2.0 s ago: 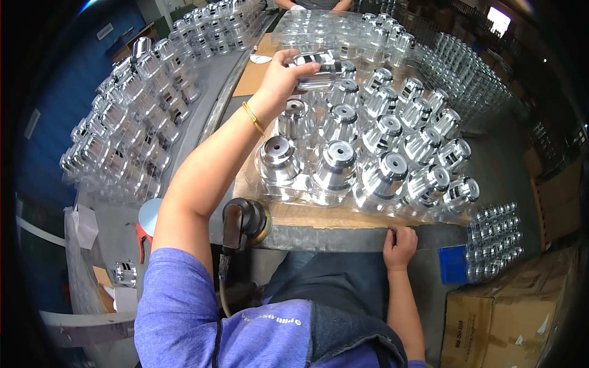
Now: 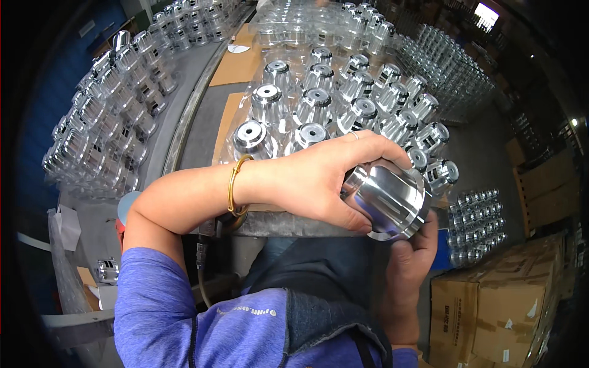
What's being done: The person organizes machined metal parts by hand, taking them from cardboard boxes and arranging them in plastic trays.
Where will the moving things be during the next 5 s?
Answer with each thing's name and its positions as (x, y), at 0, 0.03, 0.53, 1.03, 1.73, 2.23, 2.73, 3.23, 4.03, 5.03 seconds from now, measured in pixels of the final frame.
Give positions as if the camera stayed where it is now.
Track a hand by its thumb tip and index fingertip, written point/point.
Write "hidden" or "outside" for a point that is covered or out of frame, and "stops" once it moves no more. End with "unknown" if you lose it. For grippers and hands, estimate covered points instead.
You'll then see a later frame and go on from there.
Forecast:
shiny machined metal cup-shaped housing: (387, 199) (387, 199) (383, 210) (377, 213) (379, 211) (383, 210) (382, 209) (377, 211) (382, 192) (373, 209)
left hand: (360, 226)/(407, 163) (361, 225)/(407, 161) (358, 233)/(412, 170) (355, 232)/(408, 178) (364, 238)/(397, 161) (356, 242)/(403, 162) (357, 238)/(395, 160) (352, 240)/(396, 161) (358, 231)/(386, 132) (352, 238)/(394, 173)
right hand: (384, 248)/(406, 201) (393, 244)/(415, 195) (363, 247)/(416, 187) (353, 232)/(409, 187) (345, 253)/(428, 209) (372, 261)/(424, 188) (362, 269)/(437, 188) (361, 264)/(429, 190) (387, 230)/(391, 190) (406, 238)/(385, 191)

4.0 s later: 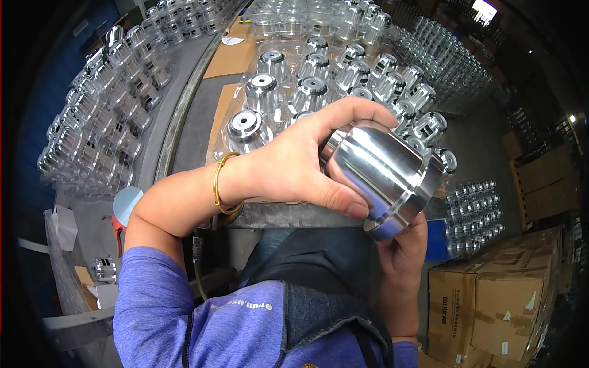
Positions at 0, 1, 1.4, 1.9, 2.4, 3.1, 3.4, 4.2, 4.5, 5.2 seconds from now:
shiny machined metal cup-shaped housing: (382, 179) (372, 196) (374, 198) (372, 197) (375, 195) (370, 184) (363, 174) (370, 196) (369, 206) (371, 222)
left hand: (358, 218)/(385, 117) (351, 227)/(394, 159) (348, 229)/(394, 158) (343, 235)/(388, 140) (350, 229)/(388, 143) (345, 225)/(380, 133) (330, 134)/(367, 125) (344, 232)/(387, 155) (343, 239)/(386, 167) (343, 250)/(384, 175)
right hand: (387, 219)/(390, 178) (407, 226)/(384, 179) (396, 244)/(399, 173) (347, 245)/(428, 185) (364, 250)/(420, 175) (357, 248)/(451, 183) (361, 276)/(458, 196) (393, 243)/(404, 167) (355, 256)/(428, 178) (345, 268)/(457, 209)

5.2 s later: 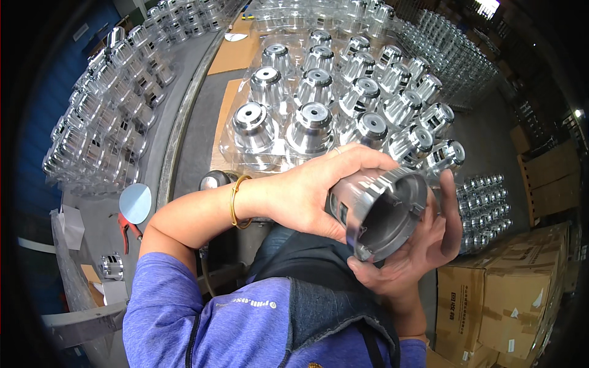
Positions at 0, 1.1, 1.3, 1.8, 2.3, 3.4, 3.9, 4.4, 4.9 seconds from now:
shiny machined metal cup-shaped housing: (377, 212) (383, 204) (381, 204) (379, 200) (386, 197) (387, 192) (362, 156) (371, 182) (381, 182)
left hand: (350, 242)/(390, 164) (348, 258)/(392, 165) (347, 256)/(389, 163) (347, 250)/(385, 158) (360, 239)/(386, 159) (361, 236)/(387, 148) (353, 192)/(363, 111) (344, 207)/(377, 143) (346, 195)/(364, 123)
right hand: (352, 260)/(466, 197) (352, 256)/(422, 168) (349, 246)/(430, 172) (350, 239)/(421, 172) (364, 234)/(426, 191) (386, 220)/(400, 196) (395, 227)/(417, 191) (369, 220)/(382, 201) (436, 192)/(405, 163)

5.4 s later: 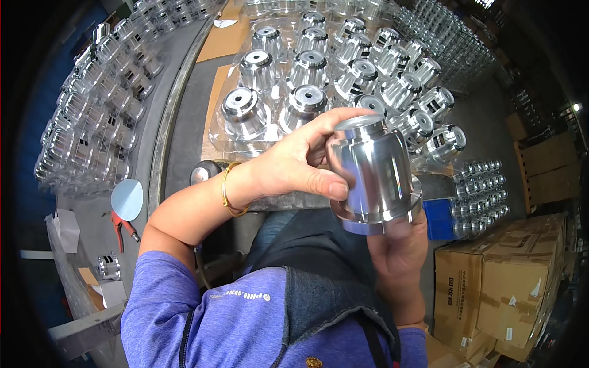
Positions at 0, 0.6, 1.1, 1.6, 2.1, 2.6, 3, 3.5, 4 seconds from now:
shiny machined metal cup-shaped housing: (373, 175) (388, 181) (385, 211) (400, 201) (377, 218) (400, 222) (450, 212) (330, 190) (46, 142)
left hand: (351, 199)/(368, 115) (367, 217)/(389, 180) (357, 197)/(392, 154) (369, 153)/(396, 134) (389, 193)/(391, 138) (400, 180)/(418, 142) (433, 239)/(437, 170) (326, 218)/(344, 80) (229, 112)/(150, 44)
right hand: (395, 226)/(375, 172) (428, 199)/(438, 167) (441, 191)/(438, 178) (436, 182)/(421, 167) (423, 200)/(417, 180) (465, 222)/(449, 184) (479, 255)/(488, 228) (436, 216)/(478, 198) (416, 181)/(433, 160)

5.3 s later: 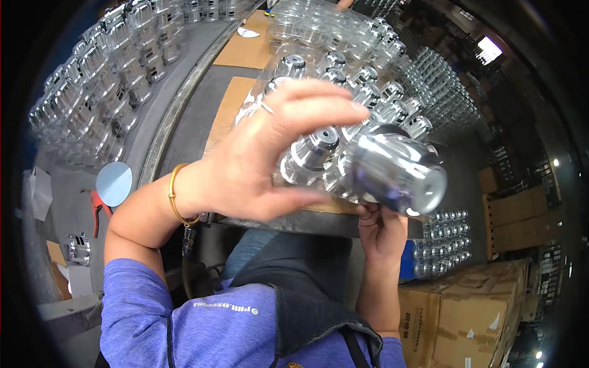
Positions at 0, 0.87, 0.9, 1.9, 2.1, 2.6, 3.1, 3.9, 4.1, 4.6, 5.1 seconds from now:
shiny machined metal cup-shaped housing: (396, 173) (383, 51) (386, 49) (308, 53) stops
shiny machined metal cup-shaped housing: (311, 154) (311, 154) (311, 154) (311, 154) (311, 154) (311, 154) (360, 164) (389, 189) (389, 207) (422, 218) (426, 234)
left hand: (317, 197)/(355, 110) (304, 17)/(322, 26) (316, 18)/(325, 24) (296, 67)/(293, 47) (301, 66)/(297, 44) (356, 143)/(375, 110) (357, 187)/(368, 134) (382, 217)/(413, 161) (397, 230)/(421, 168) (438, 166)/(443, 165) (460, 203)/(455, 197)
right hand: (385, 200)/(385, 179) (365, 218)/(366, 215) (362, 218)/(364, 215) (340, 227)/(341, 218) (338, 228)/(338, 220) (342, 222)/(342, 215) (377, 215)/(370, 203) (419, 207)/(405, 190) (421, 207)/(407, 207) (456, 227)/(442, 198) (478, 225)/(465, 205)

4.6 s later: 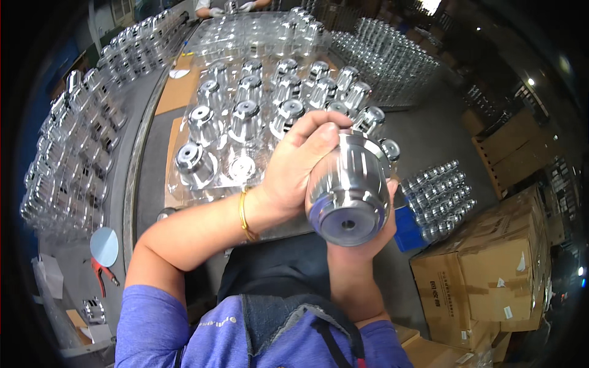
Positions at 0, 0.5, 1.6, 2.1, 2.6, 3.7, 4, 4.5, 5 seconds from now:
shiny machined metal cup-shaped housing: (350, 189) (352, 207) (350, 222) (352, 194) (386, 162) (381, 166) (352, 187) (252, 239) (242, 226)
left hand: (331, 126)/(347, 122) (365, 155)/(369, 151) (376, 183)/(383, 168) (346, 130)/(359, 113) (340, 154)/(342, 111) (355, 204)/(325, 119) (313, 207)/(320, 138) (224, 218)/(226, 160) (119, 251)/(107, 210)
right hand: (402, 184)/(364, 158) (424, 172)/(394, 155) (431, 178)/(385, 155) (412, 151)/(378, 146) (377, 168)/(396, 133) (405, 164)/(376, 128) (386, 174)/(349, 155) (279, 198)/(271, 199) (262, 184)/(254, 195)

